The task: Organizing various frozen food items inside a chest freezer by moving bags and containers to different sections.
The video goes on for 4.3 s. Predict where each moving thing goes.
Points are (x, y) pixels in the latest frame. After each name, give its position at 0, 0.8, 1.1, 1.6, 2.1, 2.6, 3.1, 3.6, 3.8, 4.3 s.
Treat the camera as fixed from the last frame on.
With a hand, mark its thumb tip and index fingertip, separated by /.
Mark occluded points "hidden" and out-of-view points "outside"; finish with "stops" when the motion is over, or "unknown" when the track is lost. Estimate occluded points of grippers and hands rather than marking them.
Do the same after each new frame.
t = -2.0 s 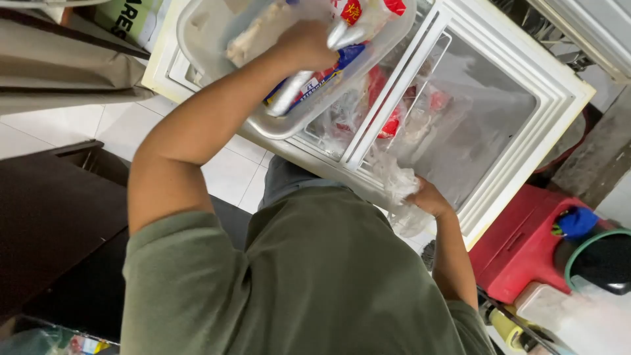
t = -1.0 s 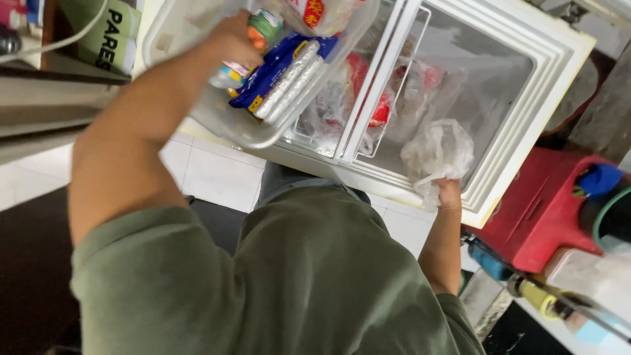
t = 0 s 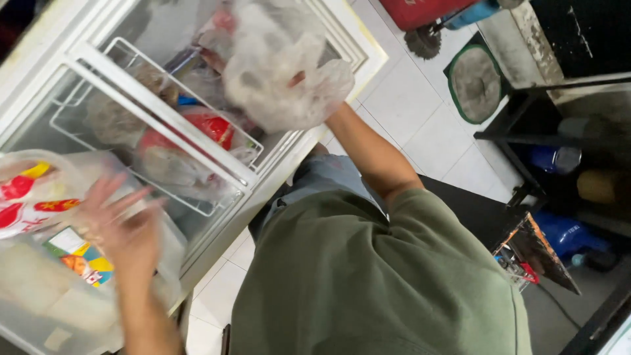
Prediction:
crumpled whitish plastic bag: (281, 74) (255, 68) (251, 58) (293, 15) outside outside outside stops
left hand: (161, 206)/(104, 180) (287, 95)/(271, 79) (272, 99)/(251, 80) (317, 74)/(276, 49) (386, 4)/outside outside (315, 66)/(310, 52) (283, 124)/(280, 118) (267, 119)/(271, 117) (257, 82)/(225, 87)
right hand: (363, 163)/(358, 143) (295, 30)/(276, 41) (277, 93)/(273, 52) (330, 44)/(324, 38) outside outside (334, 4)/outside (230, 74)/(226, 34) (232, 53)/(231, 42) (242, 47)/(243, 49)

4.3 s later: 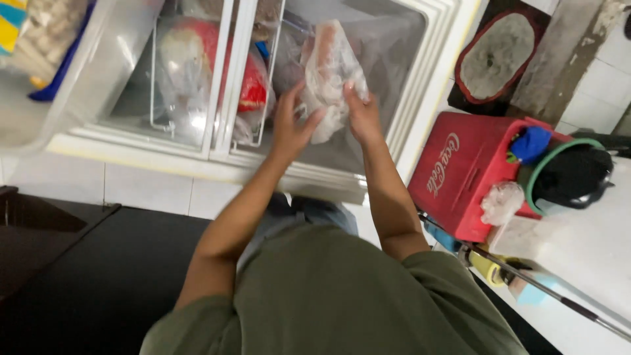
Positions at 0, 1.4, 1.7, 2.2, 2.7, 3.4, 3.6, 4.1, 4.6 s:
large clear plastic bag: (330, 79) (331, 97) (263, 80) (204, 96) (216, 103) (218, 108) (211, 123) (221, 137) (214, 132)
left hand: (322, 111)/(301, 82) (310, 107)/(313, 93) (195, 80)/(200, 89) (166, 105)/(173, 81) (184, 77)/(187, 76) (174, 66)/(176, 55) (169, 72)/(173, 75) (189, 95)/(184, 86) (145, 115)/(143, 105)
right hand: (344, 82)/(342, 81) (395, 91)/(364, 86) (332, 69)/(328, 58) (268, 100)/(253, 90) (248, 90)/(264, 117) (273, 105)/(271, 104) (241, 127)/(238, 115) (224, 145)/(223, 128) (387, 92)/(388, 80)

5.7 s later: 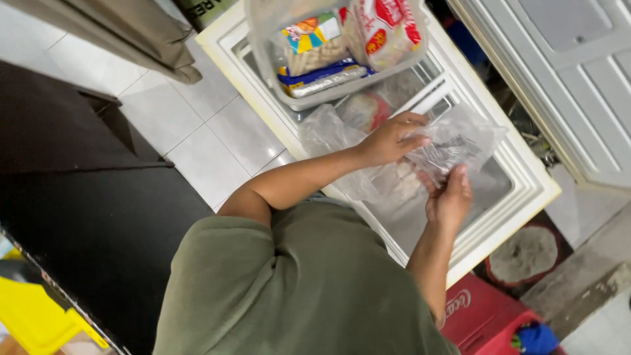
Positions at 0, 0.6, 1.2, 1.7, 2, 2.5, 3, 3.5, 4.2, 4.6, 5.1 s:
large clear plastic bag: (340, 148) (340, 148) (340, 148) (340, 148) (340, 148) (340, 148) (331, 153) (381, 157) outside outside outside
small clear packet with dark print: (456, 148) (422, 142) (420, 143) (415, 157) (383, 147) (368, 39) (359, 52) (349, 65) hidden hidden hidden
left hand: (427, 142)/(426, 134) (410, 141)/(404, 121) (403, 125)/(401, 136) (399, 154)/(402, 158) (371, 136)/(378, 132) (346, 51)/(358, 27) (330, 65)/(324, 63) (363, 149)/(396, 145) (418, 240)/(423, 227) unknown
right hand: (467, 165)/(452, 167) (427, 161)/(431, 158) (450, 153)/(436, 149) (422, 153)/(431, 149) (402, 146)/(408, 149) (408, 107)/(430, 87) (336, 183)/(365, 159) (388, 172)/(433, 166) outside outside (524, 347)/outside

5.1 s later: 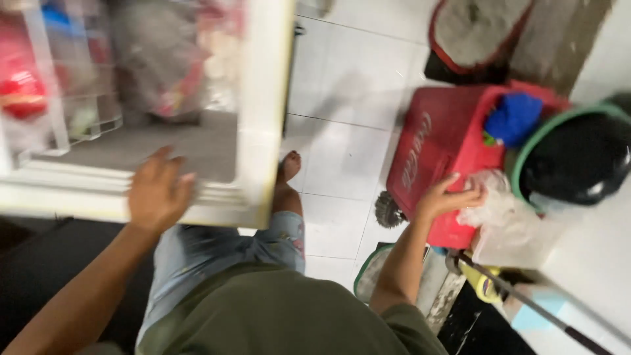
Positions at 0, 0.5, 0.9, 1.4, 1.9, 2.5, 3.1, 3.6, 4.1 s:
large clear plastic bag: (501, 209) (505, 221) stops
pink bag of frozen meat: hidden (234, 14) (234, 14) (245, 12) (225, 6) (229, 8) (226, 6) (193, 23) (134, 92)
left hand: (189, 175)/(182, 160) (182, 140)/(188, 137) (193, 171)/(200, 159) (186, 184)/(198, 158) (190, 182)/(199, 153) (187, 183)/(199, 149) (188, 177)/(202, 149) (199, 180)/(202, 160) (167, 126)/(178, 108)
right hand: (459, 171)/(474, 177) (202, 18)/(204, 20) (243, 22)/(248, 10) (246, 11)/(280, 7) (226, 9)/(247, 6) (232, 19)/(246, 7) (246, 23)/(249, 12) (209, 49)/(216, 40) (169, 85)/(174, 86)

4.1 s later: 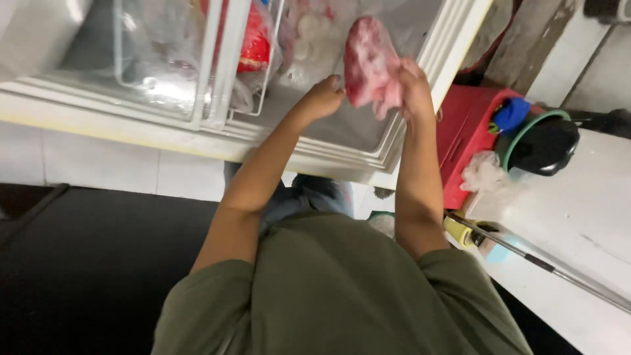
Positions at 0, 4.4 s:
left hand: (343, 93)/(345, 77) outside

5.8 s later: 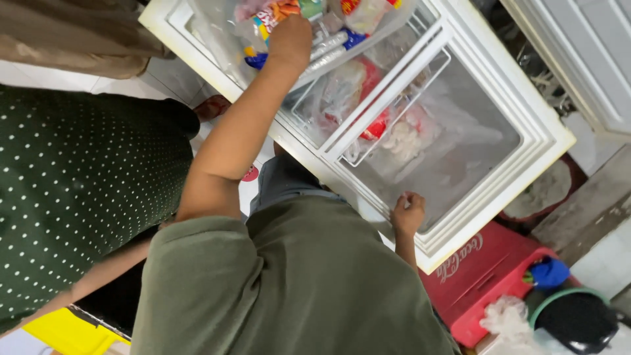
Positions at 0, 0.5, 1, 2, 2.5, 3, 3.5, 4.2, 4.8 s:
colorful Jackers frozen food pack: (279, 16) (310, 2) (286, 16) stops
clear bag of round white buns: (402, 140) (402, 140) (402, 140) (402, 140) (402, 140) (402, 140) (402, 134) (410, 144) (460, 151)
left hand: (297, 34)/(302, 32) outside (377, 105)/(398, 89) (324, 177)/(348, 177) (327, 164)/(341, 155) (330, 162)/(346, 158) (330, 162)/(345, 157) (330, 154)/(344, 151) (459, 118)/(466, 136)
right hand: (403, 195)/(403, 193) (405, 181)/(409, 178) (404, 185)/(410, 180) (398, 171)/(403, 170) (398, 172)/(403, 173) (395, 152)/(410, 141) (400, 143)/(420, 134) (399, 160)/(415, 159) (467, 176)/(452, 160)

